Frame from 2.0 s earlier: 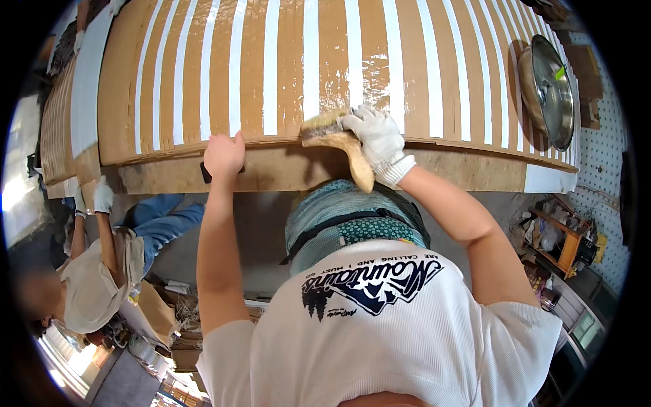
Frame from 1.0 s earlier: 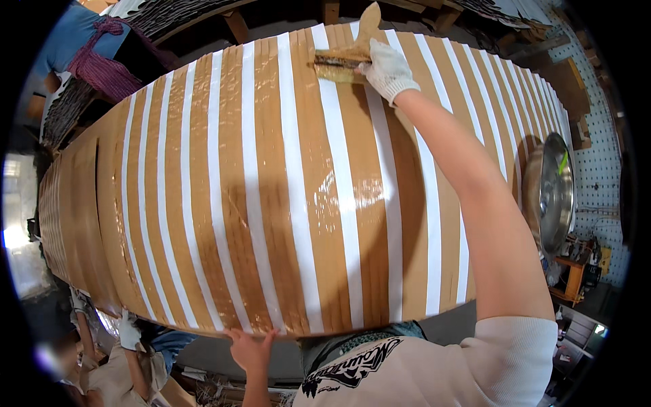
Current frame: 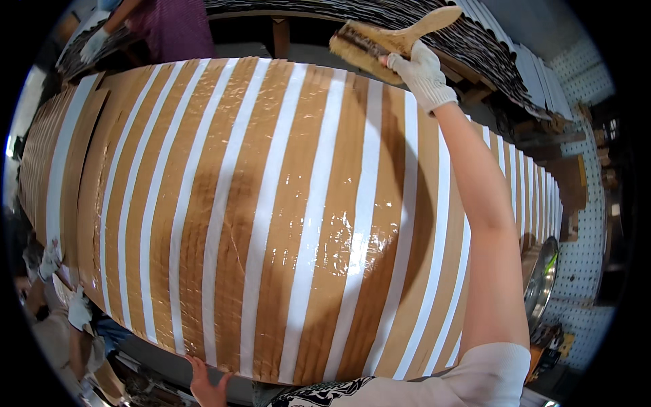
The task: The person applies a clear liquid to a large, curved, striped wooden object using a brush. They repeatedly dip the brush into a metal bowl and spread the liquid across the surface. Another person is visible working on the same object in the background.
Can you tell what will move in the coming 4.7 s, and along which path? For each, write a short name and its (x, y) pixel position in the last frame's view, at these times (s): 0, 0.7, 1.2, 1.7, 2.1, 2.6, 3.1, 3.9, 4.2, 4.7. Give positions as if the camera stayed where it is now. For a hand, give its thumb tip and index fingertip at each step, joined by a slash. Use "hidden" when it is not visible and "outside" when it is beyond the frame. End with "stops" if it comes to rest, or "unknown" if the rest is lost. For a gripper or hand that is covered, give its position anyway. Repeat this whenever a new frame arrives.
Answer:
wide wooden-handled brush: (374, 43) (309, 46) (259, 31) (331, 78) (465, 134) (237, 114) (450, 177) (463, 231) (200, 256) (440, 297)
left hand: (228, 373)/(199, 355) (234, 372)/(203, 355) (241, 372)/(208, 357) (232, 367)/(198, 352) (234, 365)/(200, 349) (234, 365)/(199, 348) (232, 360)/(197, 343) (230, 357)/(196, 341) (231, 357)/(196, 342) (233, 362)/(197, 340)
right hand: (381, 64)/(386, 50) (312, 57)/(322, 41) (247, 41)/(264, 36) (334, 79)/(350, 74) (460, 122)/(471, 121) (229, 136)/(241, 114) (435, 173)/(445, 172) (459, 227)/(470, 223) (213, 284)/(231, 263) (433, 296)/(447, 283)

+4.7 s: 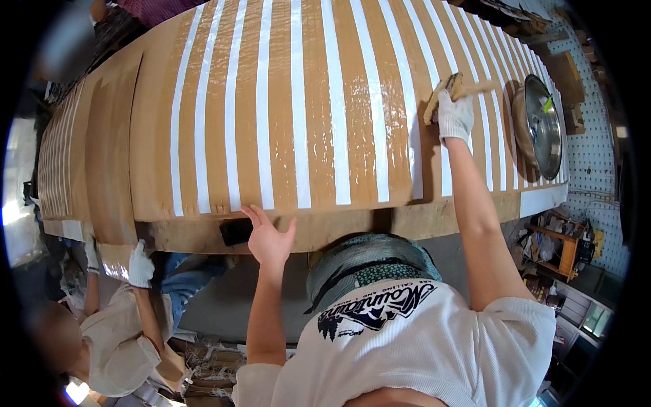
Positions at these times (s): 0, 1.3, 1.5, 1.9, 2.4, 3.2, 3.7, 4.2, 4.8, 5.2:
wide wooden-handled brush: (446, 96) (300, 150) (404, 146) (459, 142) (421, 186) (307, 110) outside (339, 3) (339, 59) (386, 136)
left hand: (289, 220)/(251, 206) (251, 228)/(249, 207) (249, 224)/(246, 205) (271, 218)/(256, 203) (277, 222)/(269, 202) (315, 214)/(275, 209) (317, 235)/(276, 229) (315, 236)/(274, 230) (315, 219)/(276, 214) (313, 211)/(273, 208)
right hand: (438, 89)/(446, 88) (301, 175)/(302, 159) (397, 163)/(400, 156) (456, 154)/(461, 146) (426, 193)/(420, 180) (316, 115)/(320, 105) outside (336, 1)/(347, 13) (359, 62)/(351, 48) (407, 134)/(392, 125)

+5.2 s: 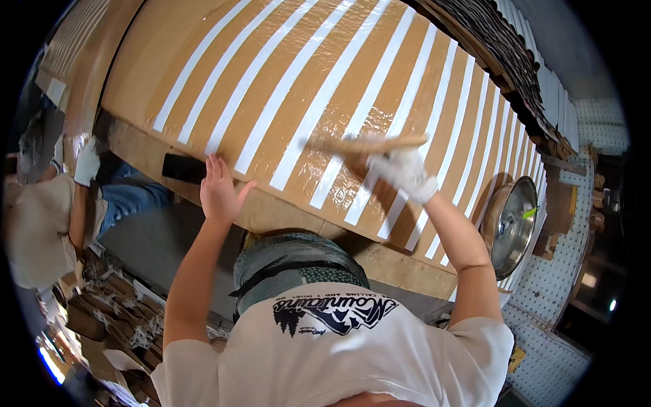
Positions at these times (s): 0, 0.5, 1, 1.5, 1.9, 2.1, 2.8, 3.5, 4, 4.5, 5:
wide wooden-handled brush: (354, 148) (340, 169) (301, 173) (357, 204) (353, 147) (287, 106) (405, 91) (420, 230) (401, 303) (412, 350) (430, 362)
left hand: (251, 182)/(218, 158) (229, 193)/(224, 158) (220, 191)/(225, 157) (223, 196)/(225, 166) (246, 196)/(252, 173) (242, 197)/(254, 176) (233, 200)/(248, 178) (306, 212)/(299, 217) outside outside outside
right hand: (375, 156)/(366, 140) (351, 176)/(345, 157) (318, 173)/(310, 160) (373, 206)/(366, 193) (357, 166)/(365, 163) (298, 116)/(310, 112) (416, 102)/(418, 93) (427, 246)/(423, 241) (404, 312)/(398, 320) (413, 353)/(406, 356) (429, 366)/(427, 364)

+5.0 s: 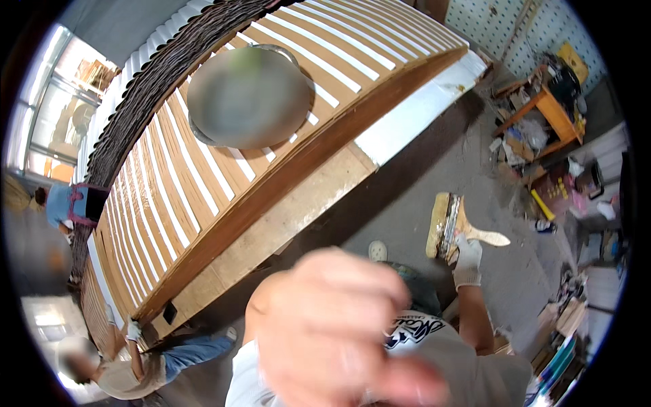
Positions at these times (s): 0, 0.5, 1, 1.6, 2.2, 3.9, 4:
wide wooden-handled brush: (453, 227) (392, 119) (293, 64) (305, 42) (358, 22) (239, 76) (232, 84)
metal bowl with green-handled ladle: (250, 98) (250, 98) (248, 100) (266, 76) (316, 49) (316, 42) (316, 42)
left hand: (420, 316)/(357, 333) (207, 155)/(221, 161) (178, 151)/(193, 147) (187, 133)/(200, 128) (250, 85)/(264, 87) (290, 323)/(309, 329) (287, 325)/(306, 330)
right hand: (458, 231)/(455, 232) (406, 111)/(390, 116) (307, 51)/(300, 59) (316, 31)/(308, 38) (368, 12)/(360, 18) (244, 61)/(248, 69) (235, 70)/(239, 77)

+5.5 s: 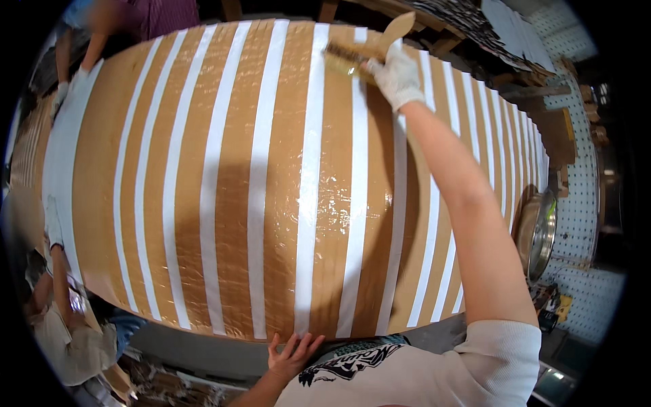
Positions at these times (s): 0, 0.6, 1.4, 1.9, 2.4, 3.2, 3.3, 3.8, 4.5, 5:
wide wooden-handled brush: (354, 56) (346, 256) (329, 329) (354, 297) (378, 294) (395, 62) (389, 92) (403, 324) (390, 301) (401, 308)
left hand: (306, 346)/(319, 336) (306, 339)/(321, 327) (273, 332)/(261, 319) (281, 321)/(259, 317) (312, 324)/(274, 324) (306, 339)/(258, 332) (306, 336)/(258, 330) (311, 323)/(272, 326) stops
right hand: (366, 63)/(382, 53) (368, 259)/(359, 244) (345, 331)/(341, 320) (373, 305)/(366, 296) (392, 300)/(397, 287) (406, 76)/(407, 68) (403, 101)/(403, 92) (413, 317)/(413, 309) (409, 307)/(403, 299) (416, 307)/(413, 302)

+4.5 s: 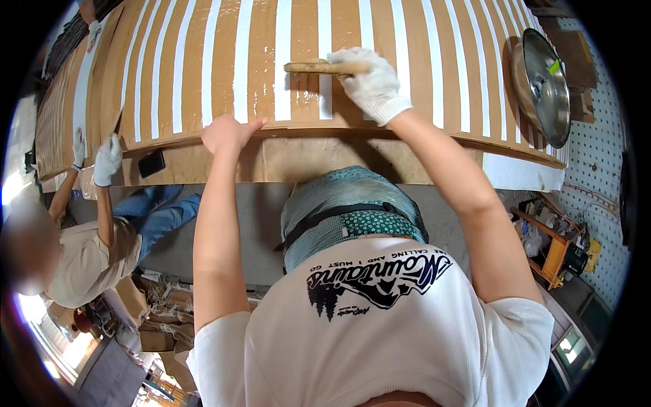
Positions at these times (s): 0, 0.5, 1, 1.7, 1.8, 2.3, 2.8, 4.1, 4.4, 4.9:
wide wooden-handled brush: (320, 68) (348, 91) outside outside outside outside outside outside outside outside
left hand: (265, 125)/(233, 136) (265, 126)/(232, 138) (261, 141)/(224, 146) (261, 164)/(225, 156) (263, 158)/(223, 152) (271, 152)/(217, 144) (271, 146)/(222, 142) (266, 152)/(215, 144) (268, 149)/(218, 150) (278, 145)/(224, 146)
right hand: (348, 78)/(340, 71) (367, 91)/(361, 84) outside outside outside outside outside outside outside outside

